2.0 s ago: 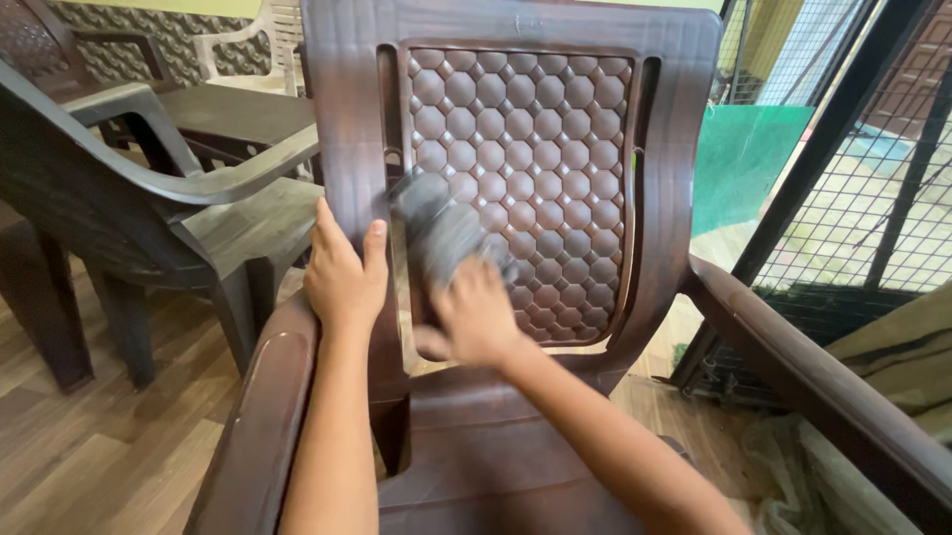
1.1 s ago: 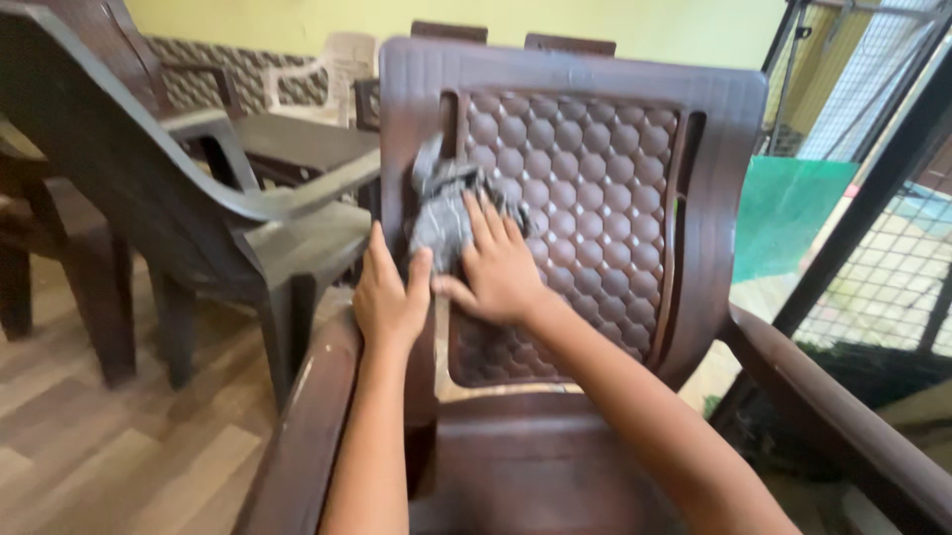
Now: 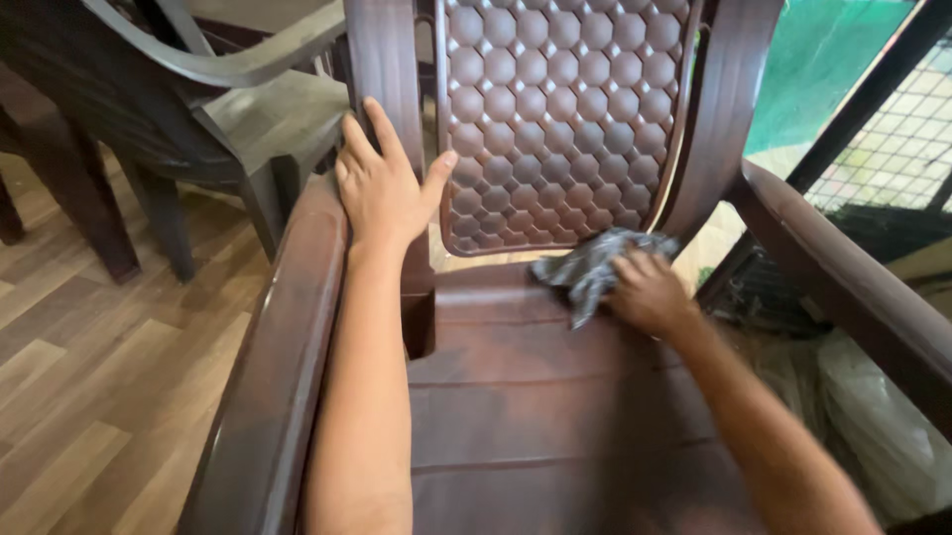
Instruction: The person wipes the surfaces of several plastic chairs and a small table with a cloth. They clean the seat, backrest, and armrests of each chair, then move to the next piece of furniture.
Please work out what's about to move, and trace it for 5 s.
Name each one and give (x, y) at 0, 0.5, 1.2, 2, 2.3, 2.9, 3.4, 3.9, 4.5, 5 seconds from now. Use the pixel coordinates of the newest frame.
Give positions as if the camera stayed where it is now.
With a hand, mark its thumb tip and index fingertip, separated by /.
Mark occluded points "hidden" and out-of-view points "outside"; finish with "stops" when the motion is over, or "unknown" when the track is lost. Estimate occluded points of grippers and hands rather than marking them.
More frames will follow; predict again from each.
grey checked cloth: (599, 265) (464, 273) (559, 280) (478, 274) (630, 301) (435, 380) (337, 376) (476, 435) (596, 463) (648, 288)
left hand: (451, 157)/(364, 102) (420, 256)/(386, 248) (433, 285)/(419, 297) (439, 255)/(427, 259) (474, 271)/(469, 274) (385, 387)/(380, 369) (217, 483)/(222, 468) (390, 420)/(380, 390) (476, 426)/(471, 385) (494, 426)/(482, 387)
right hand: (602, 302)/(608, 282) (434, 308)/(438, 301) (534, 323)/(545, 311) (466, 310)/(466, 292) (609, 339)/(630, 303) (430, 453)/(414, 422) (330, 434)/(331, 413) (478, 504)/(477, 466) outside/(590, 471) (595, 312)/(626, 298)

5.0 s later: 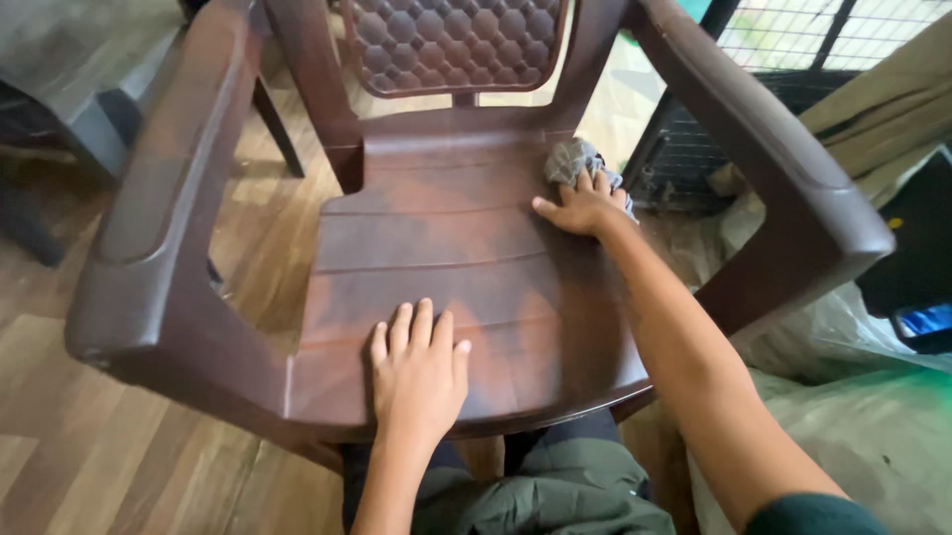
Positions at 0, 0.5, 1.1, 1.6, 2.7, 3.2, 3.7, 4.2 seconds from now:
grey checked cloth: (583, 169) (641, 288) (573, 322) (600, 291) (719, 255) (690, 260) (690, 192) (676, 217)
brown plastic armchair with honeycomb backrest: (461, 178) (461, 178) (461, 178) (459, 163) (446, 141) (444, 142) (422, 136) (437, 129)
left hand: (468, 345)/(445, 312) (497, 411)/(457, 359) (485, 404)/(502, 376) (478, 373)/(497, 340) (494, 306)/(499, 238) (489, 276)/(477, 222) (477, 249)/(469, 201) (492, 225)/(484, 175)
right hand: (537, 207)/(564, 185) (581, 359)/(625, 307) (548, 400)/(571, 343) (581, 362)/(606, 316) (666, 296)/(683, 251) (626, 299)/(656, 262) (628, 223)/(649, 200) (644, 248)/(668, 216)

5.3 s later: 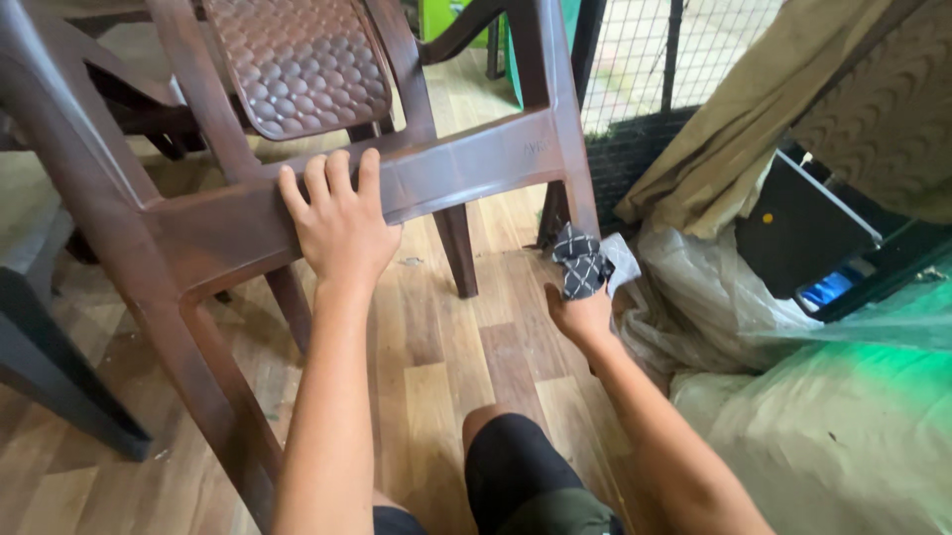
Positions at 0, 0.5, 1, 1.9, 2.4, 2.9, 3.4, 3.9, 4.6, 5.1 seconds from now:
grey checked cloth: (592, 263) (601, 286) (640, 412) (440, 173) (445, 157) (492, 172) (373, 220) (205, 263) (52, 89) (288, 274)
brown plastic armchair with honeycomb backrest: (364, 160) (351, 158) (342, 162) (343, 153) (369, 162) (352, 182) (333, 188) (308, 185) (235, 162) (256, 177)
left hand: (385, 201)/(369, 152) (387, 192)/(372, 140) (385, 193)/(371, 138) (377, 187)/(365, 138) (440, 210)/(374, 138) (127, 282)/(118, 285) (102, 280)/(127, 274) (145, 278)/(210, 254) (172, 283)/(233, 236) (247, 281)/(284, 248)
right hand: (552, 287)/(569, 265) (541, 284)/(586, 276) (599, 404)/(609, 391) (426, 237)/(438, 178) (433, 233)/(435, 183) (437, 203)/(475, 162) (298, 282)/(337, 220) (227, 360)/(207, 290) (106, 158)/(120, 136) (301, 323)/(300, 296)

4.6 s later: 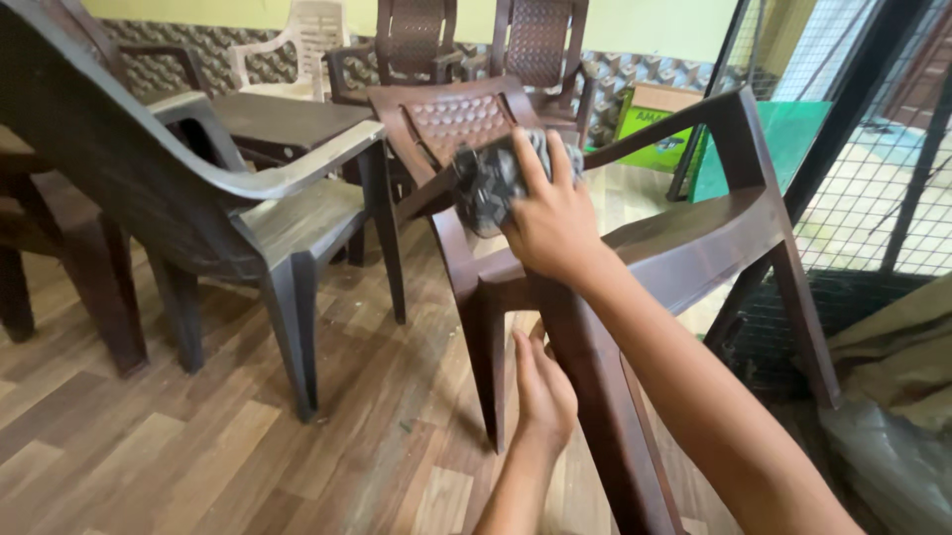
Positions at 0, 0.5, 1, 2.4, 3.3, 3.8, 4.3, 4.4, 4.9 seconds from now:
grey checked cloth: (503, 181) (607, 354) (698, 440) (819, 434) outside outside outside outside outside
brown plastic armchair with honeycomb backrest: (588, 253) (595, 271) (623, 269) (622, 253) (695, 295) (668, 316) (668, 315) (688, 314) (703, 336)
left hand: (514, 332)/(552, 307) (557, 348)/(587, 329) (513, 129)/(509, 126) (761, 178)/(664, 120) (915, 221)/(776, 131) (940, 269)/(826, 156) outside/(900, 204) outside/(931, 205) outside/(913, 187)
right hand: (511, 231)/(523, 218) (605, 402)/(612, 377) (657, 481)/(695, 434) (743, 428)/(806, 424) outside (782, 425)/(909, 356) outside outside outside

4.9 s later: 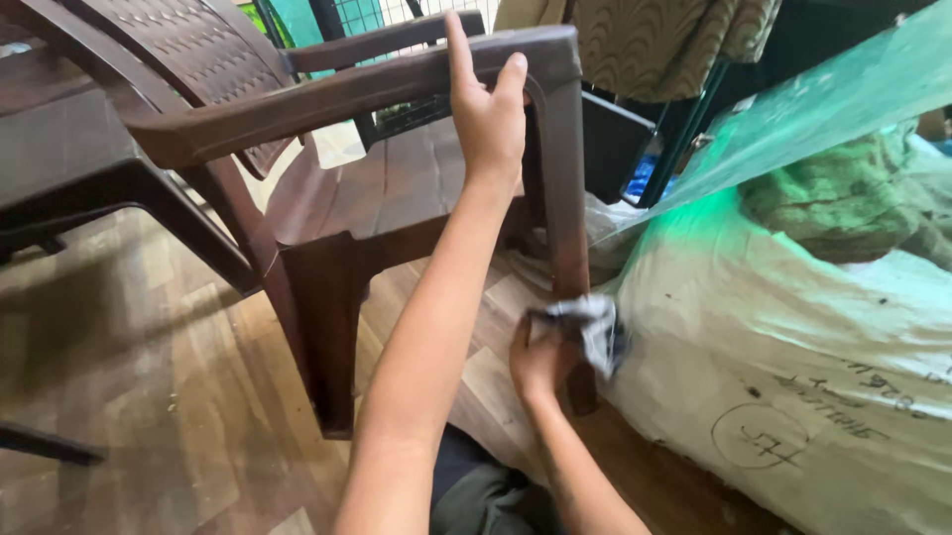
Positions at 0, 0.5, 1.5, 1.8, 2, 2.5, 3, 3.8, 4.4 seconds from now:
grey checked cloth: (588, 327) (599, 423) (383, 142) (568, 150) (366, 198) (287, 208) (387, 204) (307, 78) (207, 124)
left hand: (518, 58)/(442, 8) (535, 94)/(472, 37) (303, 159)/(250, 130) (215, 202)/(187, 219) (173, 214)/(200, 196) (161, 143)/(135, 140) (167, 158)/(159, 162) (6, 78)/(18, 88) outside
right hand: (526, 318)/(572, 318) (559, 396)/(557, 408) (334, 198)/(348, 139) (472, 192)/(521, 130) (337, 274)/(324, 211) (274, 280)/(284, 221) (377, 273)/(375, 208) (341, 113)/(283, 73) (240, 187)/(149, 109)

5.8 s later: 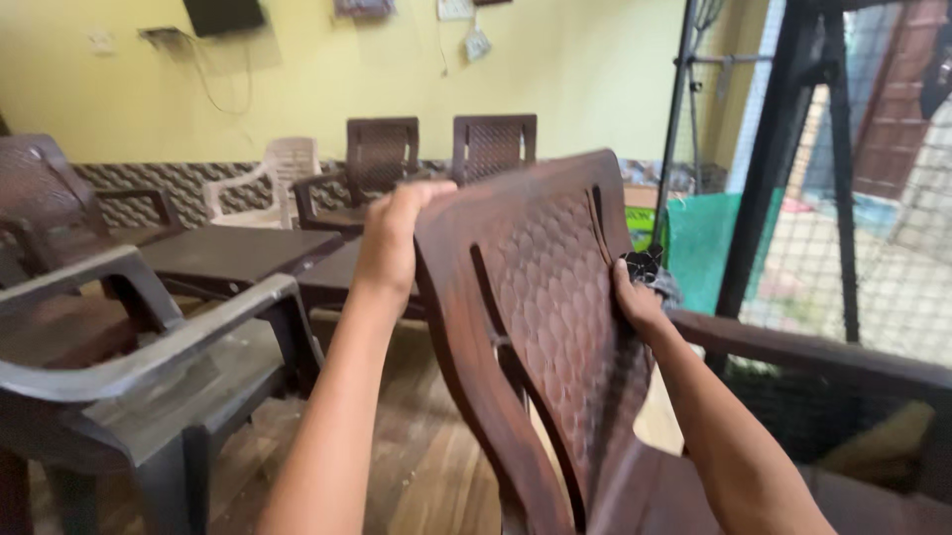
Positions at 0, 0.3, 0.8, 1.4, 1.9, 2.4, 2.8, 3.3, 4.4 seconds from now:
grey checked cloth: (649, 276) (604, 253) (603, 385) (531, 397) outside outside outside (570, 470) outside
left hand: (416, 189)/(454, 187) (432, 287)/(464, 273) outside/(436, 498) outside outside outside outside outside outside
right hand: (618, 269)/(630, 289) (562, 251)/(567, 275) (566, 381)/(592, 366) (504, 399)/(523, 395) outside outside outside (530, 474)/(544, 466) outside

